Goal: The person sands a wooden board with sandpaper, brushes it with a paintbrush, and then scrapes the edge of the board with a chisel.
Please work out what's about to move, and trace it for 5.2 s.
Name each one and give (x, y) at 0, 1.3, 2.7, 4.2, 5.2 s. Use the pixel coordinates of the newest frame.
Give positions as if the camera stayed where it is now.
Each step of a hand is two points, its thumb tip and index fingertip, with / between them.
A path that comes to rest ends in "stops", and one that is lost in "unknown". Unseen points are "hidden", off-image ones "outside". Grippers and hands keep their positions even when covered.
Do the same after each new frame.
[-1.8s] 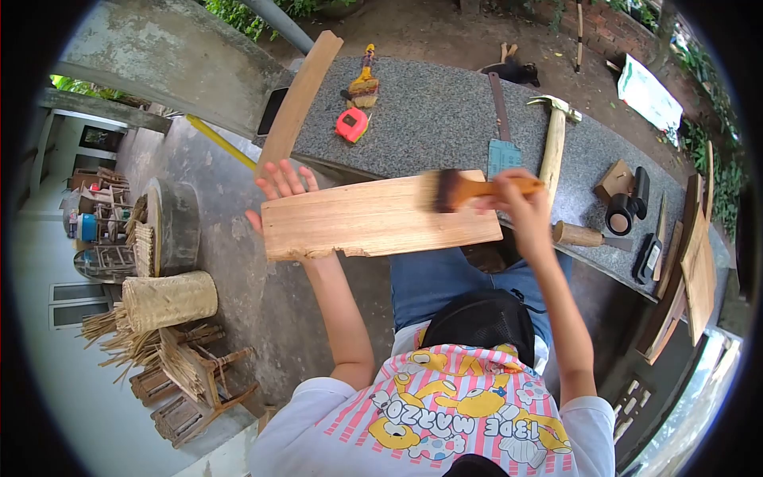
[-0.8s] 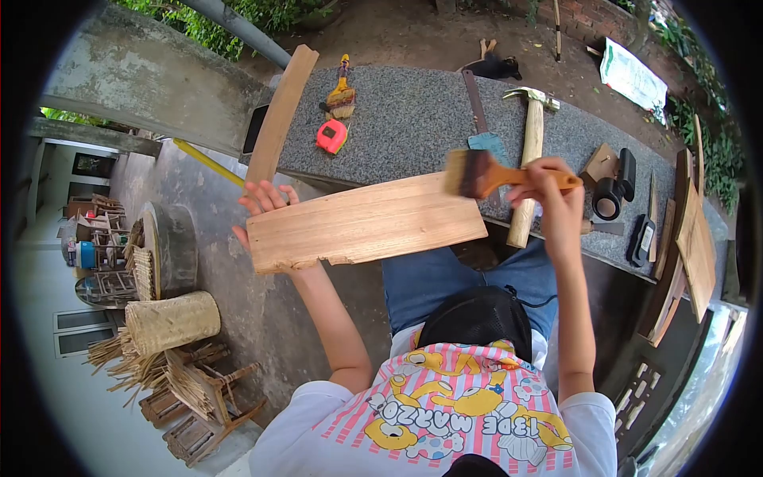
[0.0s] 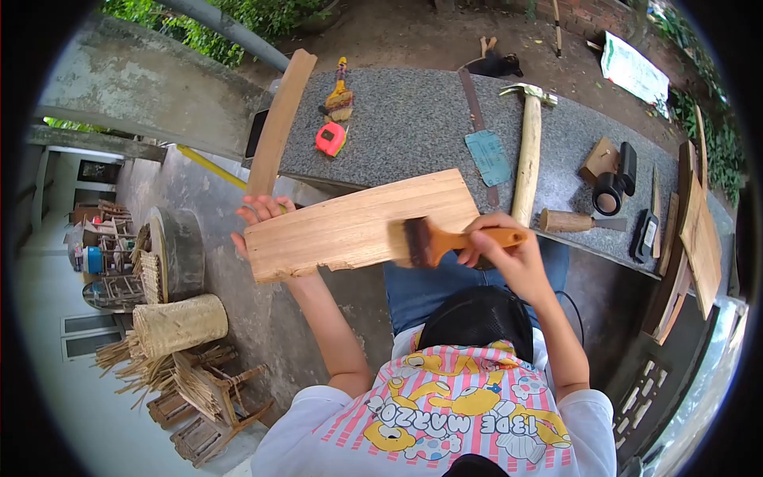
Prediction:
light wooden board with chipped edge: (360, 228) (359, 217) (363, 234) (389, 97) (380, 67)
wide orange-handled paintbrush: (447, 241) (318, 250) (508, 188) (480, 79) (461, 161)
left hand: (232, 235)/(239, 214) (234, 237)/(248, 226) (236, 242)/(247, 234) outside outside
right hand: (482, 235)/(476, 233) (373, 228)/(350, 226) (539, 178)/(528, 182) (509, 174)/(530, 156) (475, 195)/(479, 191)

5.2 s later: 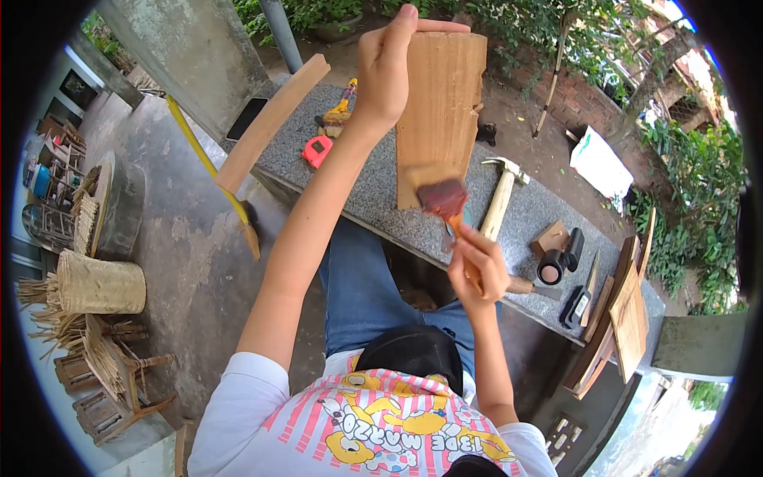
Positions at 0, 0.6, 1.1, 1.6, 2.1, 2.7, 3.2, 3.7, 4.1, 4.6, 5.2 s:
light wooden board with chipped edge: (439, 119) (446, 121) (358, 129) (253, 285) (268, 282) (315, 279) (317, 283) (313, 283) (311, 288) stops
wide orange-handled paintbrush: (451, 212) (446, 217) (515, 252) (476, 186) (479, 189) (481, 192) (471, 180) (499, 219) (485, 234) (494, 186) (475, 160)
teal sandpaper piece: (453, 236) (453, 236) (453, 236) (453, 236) (453, 236) (438, 187) (432, 182) (444, 197) (440, 184) stops
long rusty metal strip: (448, 168) (448, 168) (448, 168) (448, 168) (448, 168) (448, 168) (448, 168) (448, 168) (453, 177) (451, 194) (451, 194)
left hand: (405, 4)/(459, 31) (412, 8)/(453, 29) (200, 64)/(251, 49) (142, 309)/(178, 299) (184, 320)/(232, 298) (267, 330)/(314, 313) (282, 341)/(326, 319) (275, 338)/(322, 319) (281, 347)/(324, 325) (291, 345)/(333, 323) (294, 353)/(332, 329)
right hand: (453, 244)/(459, 241) (446, 245)/(452, 241) (508, 242)/(523, 231) (453, 188)/(473, 194) (457, 194)/(475, 195) (460, 201)/(473, 202) (454, 196)/(468, 197) (482, 200)/(482, 188) (459, 221)/(457, 192) (492, 156)/(491, 166) (468, 139)/(477, 162)

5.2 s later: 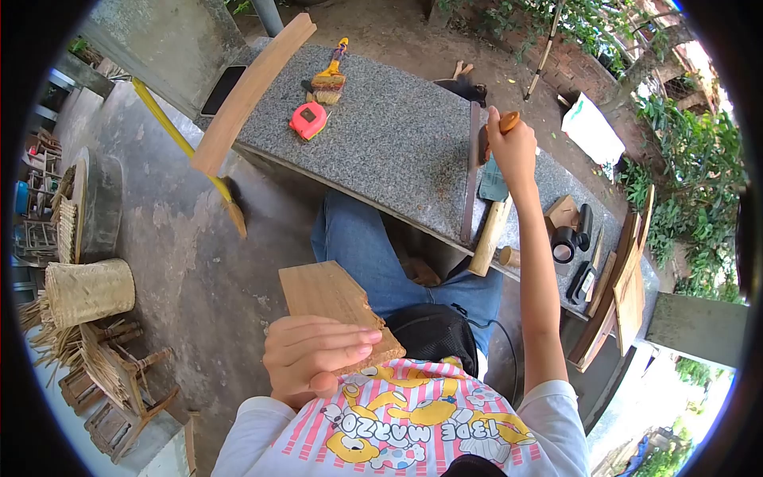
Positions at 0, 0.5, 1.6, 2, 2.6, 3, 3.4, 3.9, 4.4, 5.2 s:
light wooden board with chipped edge: (336, 310) (336, 307) (325, 314) (326, 306) (316, 307) (305, 317) (309, 317) (317, 313) (327, 317) (329, 329)
wide orange-handled paintbrush: (494, 132) (465, 198) (489, 68) (384, 175) (364, 167) (480, 80) (360, 152) (391, 135) (419, 141) (456, 71)
left hand: (330, 397)/(362, 351) (339, 396)/(365, 351) (356, 394)/(379, 353) (367, 374)/(379, 350) (354, 383)/(369, 352) (341, 391)/(363, 360) (341, 388)/(362, 360) (347, 387)/(368, 357) (341, 384)/(368, 351) (354, 392)/(373, 359)
right hand: (488, 109)/(495, 134) (463, 198)/(464, 194) (483, 65)/(480, 68) (399, 157)/(391, 163) (390, 143)/(379, 147) (479, 74)/(470, 74) (380, 131)/(369, 137) (418, 108)/(404, 113) (449, 94)/(436, 96) (445, 66)/(440, 67)

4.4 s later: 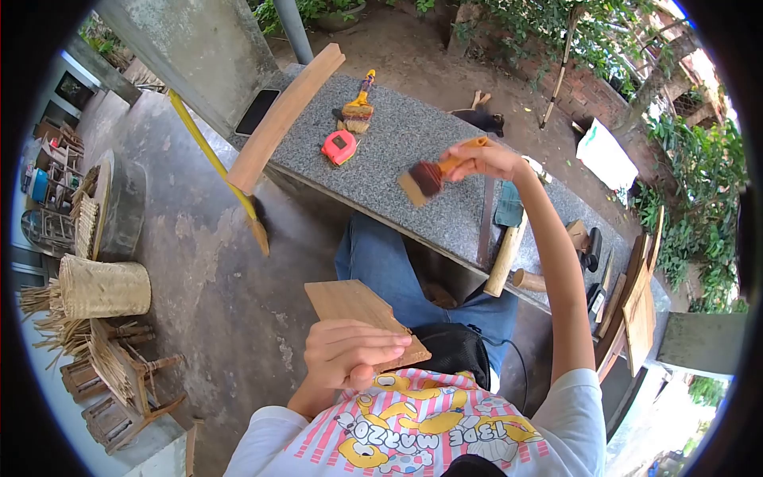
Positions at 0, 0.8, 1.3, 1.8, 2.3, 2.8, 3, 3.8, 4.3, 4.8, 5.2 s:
light wooden board with chipped edge: (361, 316) (361, 327) (329, 316) (376, 148) (495, 186) (517, 199) (523, 198) (512, 187) (515, 186) (539, 217) (505, 278)
wide orange-handled paintbrush: (441, 171) (474, 104) (508, 116) (581, 301) (625, 361) (623, 289) (614, 292) stops
wooden-handled chisel: (536, 284) (536, 284) (536, 284) (536, 284) (536, 284) (536, 284) (536, 284) (606, 290) (596, 289) (615, 323) (641, 329)
left hand: (371, 372)/(394, 349) (381, 382)/(398, 357) (260, 339)/(303, 309) (132, 301)/(214, 167) (411, 72)/(446, 93) (527, 113)/(473, 79) (534, 125)/(488, 96) (511, 98)/(470, 106) (510, 102)/(471, 111) (531, 219)/(523, 136) (494, 339)/(521, 326)
right hand: (468, 127)/(456, 129) (464, 100)/(460, 100) (516, 115)/(510, 112) (597, 315)/(584, 305) (623, 375)/(624, 365) (612, 306)/(615, 297) (605, 309)/(610, 295) (537, 301)/(540, 279) (532, 296)/(534, 279) (536, 339)/(548, 326) (549, 332)/(554, 328)

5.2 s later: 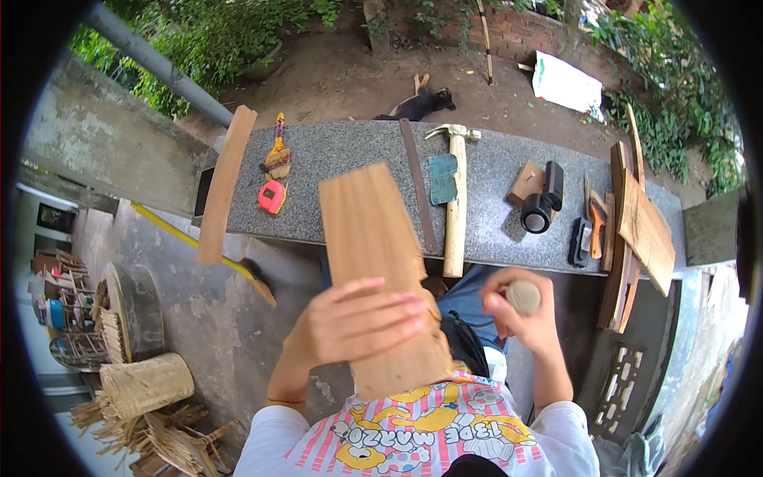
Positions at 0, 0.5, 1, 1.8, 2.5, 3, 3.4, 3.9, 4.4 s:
light wooden board with chipped edge: (381, 274) (346, 240) (267, 198) (292, 289) (310, 301) (294, 280) (298, 279) (297, 273) (300, 270)
wooden-handled chisel: (517, 303) (430, 256) (395, 224) (450, 280) (389, 285) (378, 267) (383, 268) (375, 268) (433, 279)
left hand: (396, 336)/(416, 318) (387, 344)/(409, 340) (247, 253)/(131, 263) (277, 331)/(234, 330) (288, 368)/(250, 359) (239, 330)/(220, 302) (243, 328)/(226, 302) (243, 324)/(227, 302) (240, 319)/(225, 302)
right hand: (482, 308)/(490, 301) (383, 233)/(384, 198) (362, 236)/(358, 210) (424, 313)/(449, 293) (357, 338)/(377, 349) (339, 313)/(362, 327) (341, 310)/(364, 328) (332, 310)/(356, 325) (399, 320)/(418, 334)

